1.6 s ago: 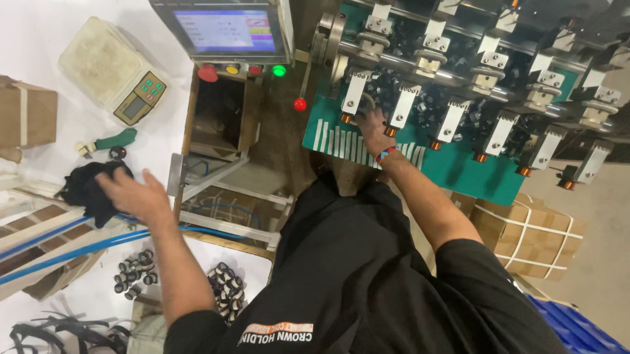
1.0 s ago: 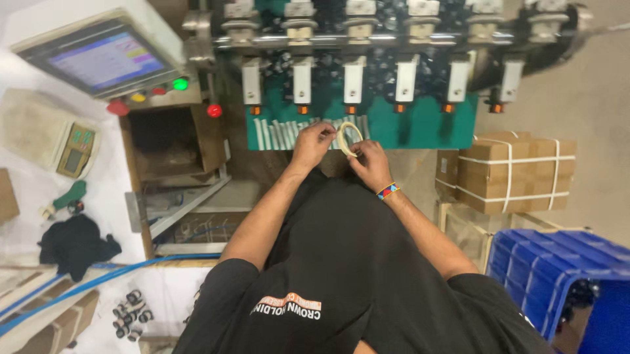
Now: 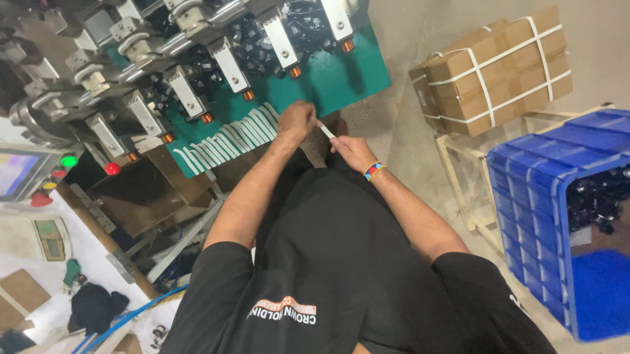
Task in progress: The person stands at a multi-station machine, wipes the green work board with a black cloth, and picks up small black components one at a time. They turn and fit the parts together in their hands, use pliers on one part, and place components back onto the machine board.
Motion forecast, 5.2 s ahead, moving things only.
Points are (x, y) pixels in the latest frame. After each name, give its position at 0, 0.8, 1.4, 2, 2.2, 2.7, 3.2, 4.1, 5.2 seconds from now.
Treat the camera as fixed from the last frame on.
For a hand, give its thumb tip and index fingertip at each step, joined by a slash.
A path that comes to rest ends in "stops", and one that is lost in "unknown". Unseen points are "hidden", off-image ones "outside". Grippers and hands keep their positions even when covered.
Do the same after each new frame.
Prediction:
roll of cream masking tape: (335, 142) (331, 144) (321, 141) (326, 139) (318, 141) (319, 143) (312, 156) (311, 156) (163, 108)
strip of white tape: (323, 129) (316, 108) stops
left hand: (326, 121)/(314, 115) (326, 134)/(312, 115) (315, 112)/(298, 93) (309, 103)/(302, 96) (309, 111)/(296, 90) (300, 103)/(294, 98) (307, 146)/(298, 139) (292, 122)/(283, 116) (265, 213)/(265, 212)
right hand: (329, 136)/(330, 146) (315, 146)/(320, 143) (308, 133)/(314, 146) (314, 126)/(314, 138) (302, 129)/(309, 139) (312, 133)/(311, 146) (295, 156)/(298, 155) (300, 145)/(299, 158) (227, 128)/(204, 117)

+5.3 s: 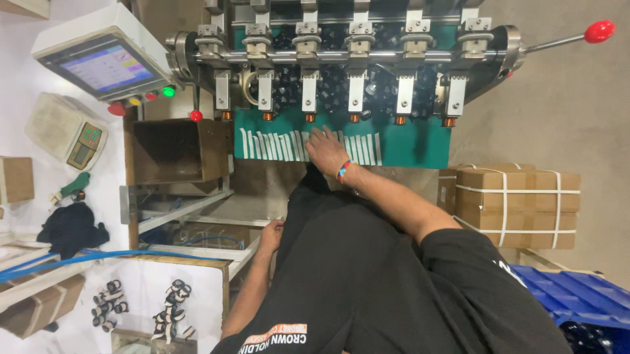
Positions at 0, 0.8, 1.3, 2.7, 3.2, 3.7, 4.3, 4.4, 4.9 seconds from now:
black-handled scissors: hidden hidden (417, 175) (543, 41) (529, 43) (520, 47) (466, 56) (464, 53) (499, 40)
left hand: (287, 217)/(289, 214) (279, 179)/(279, 177) (311, 157)/(312, 161) (462, 18)/(449, 23) (462, 22)/(450, 26) (465, 26)/(453, 32) (404, 6)/(392, 13) (409, 18)/(396, 24) (435, 17)/(423, 27)
right hand: (311, 153)/(307, 144) (412, 84)/(420, 67) (419, 184)/(413, 167) (551, 46)/(542, 44) (536, 47)/(523, 47) (539, 48)/(528, 44) (481, 56)/(473, 41) (479, 54)/(472, 43) (514, 43)/(507, 35)

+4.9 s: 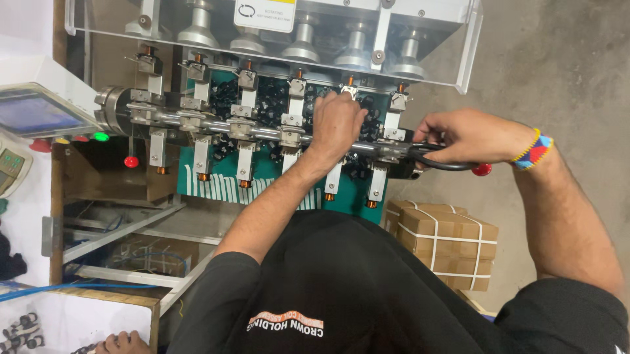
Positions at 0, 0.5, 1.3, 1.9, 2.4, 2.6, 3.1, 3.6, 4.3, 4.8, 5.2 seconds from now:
black-handled scissors: (413, 152) (344, 137) (357, 149) (297, 131) (264, 128) (251, 123) (260, 130) (194, 119) (292, 220) hidden hidden
left hand: (368, 113)/(359, 118) (292, 96)/(283, 97) (320, 104)/(307, 110) (262, 94)/(256, 97) (200, 75)/(194, 80) (200, 83)/(194, 85) (235, 92)/(230, 96) (159, 80)/(154, 83) (155, 82)/(150, 83) (172, 83)/(165, 81) (327, 198)/(331, 187)
right hand: (423, 161)/(421, 148) (351, 146)/(352, 127) (367, 160)/(363, 141) (303, 137)/(304, 120) (271, 140)/(274, 115) (257, 131)/(259, 111) (267, 140)/(271, 118) (197, 129)/(203, 105) (295, 227)/(296, 219) (353, 154)/(363, 139) (334, 202)/(337, 187)

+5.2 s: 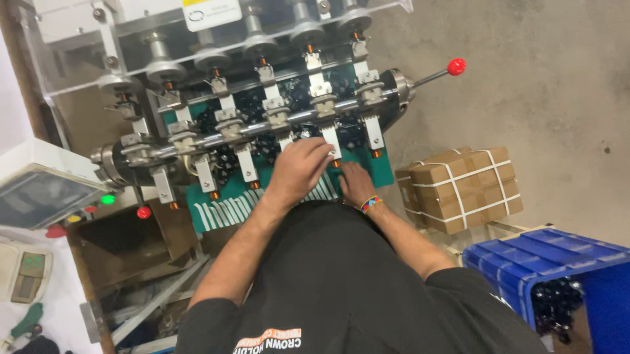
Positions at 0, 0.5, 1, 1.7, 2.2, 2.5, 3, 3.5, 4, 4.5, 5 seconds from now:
black bobbin with copper coil: (377, 153) (377, 153) (372, 152) (309, 220) (269, 202) (276, 204) (294, 206) (302, 205) (252, 208) (253, 216) (272, 219)
strip of white tape: hidden hidden (326, 183) (326, 183) (326, 183) (326, 183) (319, 190) (318, 219) (268, 217) (264, 221) (276, 218)
left hand: (330, 159)/(330, 147) (351, 168)/(344, 169) (371, 160)/(374, 168) (314, 228)/(316, 208) (276, 207)/(275, 196) (288, 207)/(280, 193) (301, 211)/(286, 192) (308, 214)/(299, 191) (264, 216)/(257, 200) (255, 219)/(260, 204) (272, 223)/(279, 201)
right hand: (340, 178)/(337, 162) (387, 200)/(385, 194) (368, 151)/(360, 155) (322, 205)/(327, 225) (279, 228)/(275, 237) (322, 194)/(322, 188) (320, 186)/(320, 183) (307, 203)/(304, 192) (299, 211)/(297, 222) (271, 227)/(274, 224) (288, 215)/(291, 205)

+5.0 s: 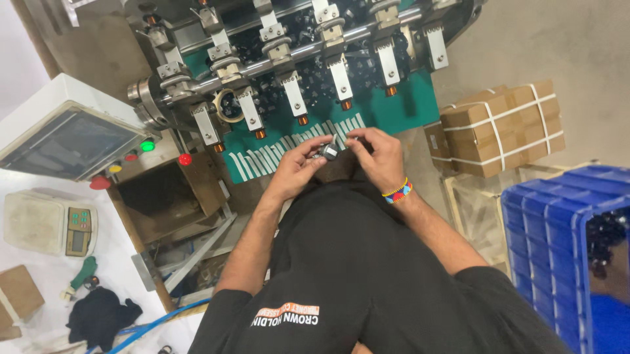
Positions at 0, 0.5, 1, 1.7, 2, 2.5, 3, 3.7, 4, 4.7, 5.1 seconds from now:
black bobbin with copper coil: (330, 151) (383, 147) (400, 106) (402, 100) stops
black bobbin with copper coil: (391, 91) (391, 91) (391, 91) (369, 134) (337, 153) (330, 130) (354, 139) (363, 131) (328, 131) (345, 146) (373, 133)
strip of white tape: (360, 122) (360, 122) (360, 122) (360, 122) (360, 122) (360, 122) (360, 122) (370, 151) (337, 142) (346, 146) hidden
left hand: (324, 160)/(330, 135) (367, 161)/(364, 132) (368, 105)/(366, 97) (359, 144)/(363, 127) (335, 160)/(338, 143) (330, 139)/(327, 124) (355, 149)/(342, 135) (358, 143)/(358, 120) (327, 142)/(321, 125) (335, 151)/(342, 137) (361, 139)/(358, 107)
right hand: (344, 148)/(346, 137) (383, 156)/(381, 142) (398, 119)/(398, 104) (372, 126)/(374, 149) (345, 139)/(354, 163) (334, 170)/(334, 180) (352, 116)/(352, 108) (368, 131)/(364, 113) (350, 157)/(349, 163) (354, 140)/(354, 135) (375, 142)/(373, 122)

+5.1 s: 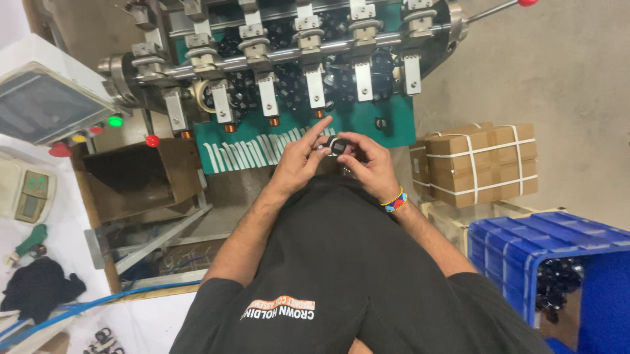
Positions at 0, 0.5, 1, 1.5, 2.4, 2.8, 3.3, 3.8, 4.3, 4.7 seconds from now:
black bobbin with copper coil: (337, 147) (376, 144) (380, 140) (373, 143) (366, 123) stops
black bobbin with copper coil: (319, 114) (319, 114) (319, 114) (319, 114) (305, 153) (306, 154) (303, 123) (351, 164) (337, 163) (306, 143)
left hand: (328, 151)/(329, 119) (363, 166)/(355, 142) (358, 157)/(359, 153) (326, 138)/(307, 123) (298, 159)/(302, 146) (303, 164)/(310, 145) (308, 135)/(301, 114) (344, 170)/(347, 153) (333, 167)/(333, 151) (304, 153)/(303, 137)
right hand: (340, 156)/(341, 136) (376, 154)/(372, 136) (379, 150)/(377, 131) (368, 145)/(371, 135) (326, 141)/(312, 153) (322, 143)/(311, 164) (332, 143)/(321, 150) (356, 135)/(354, 140) (345, 145)/(347, 148) (304, 173)/(302, 181)

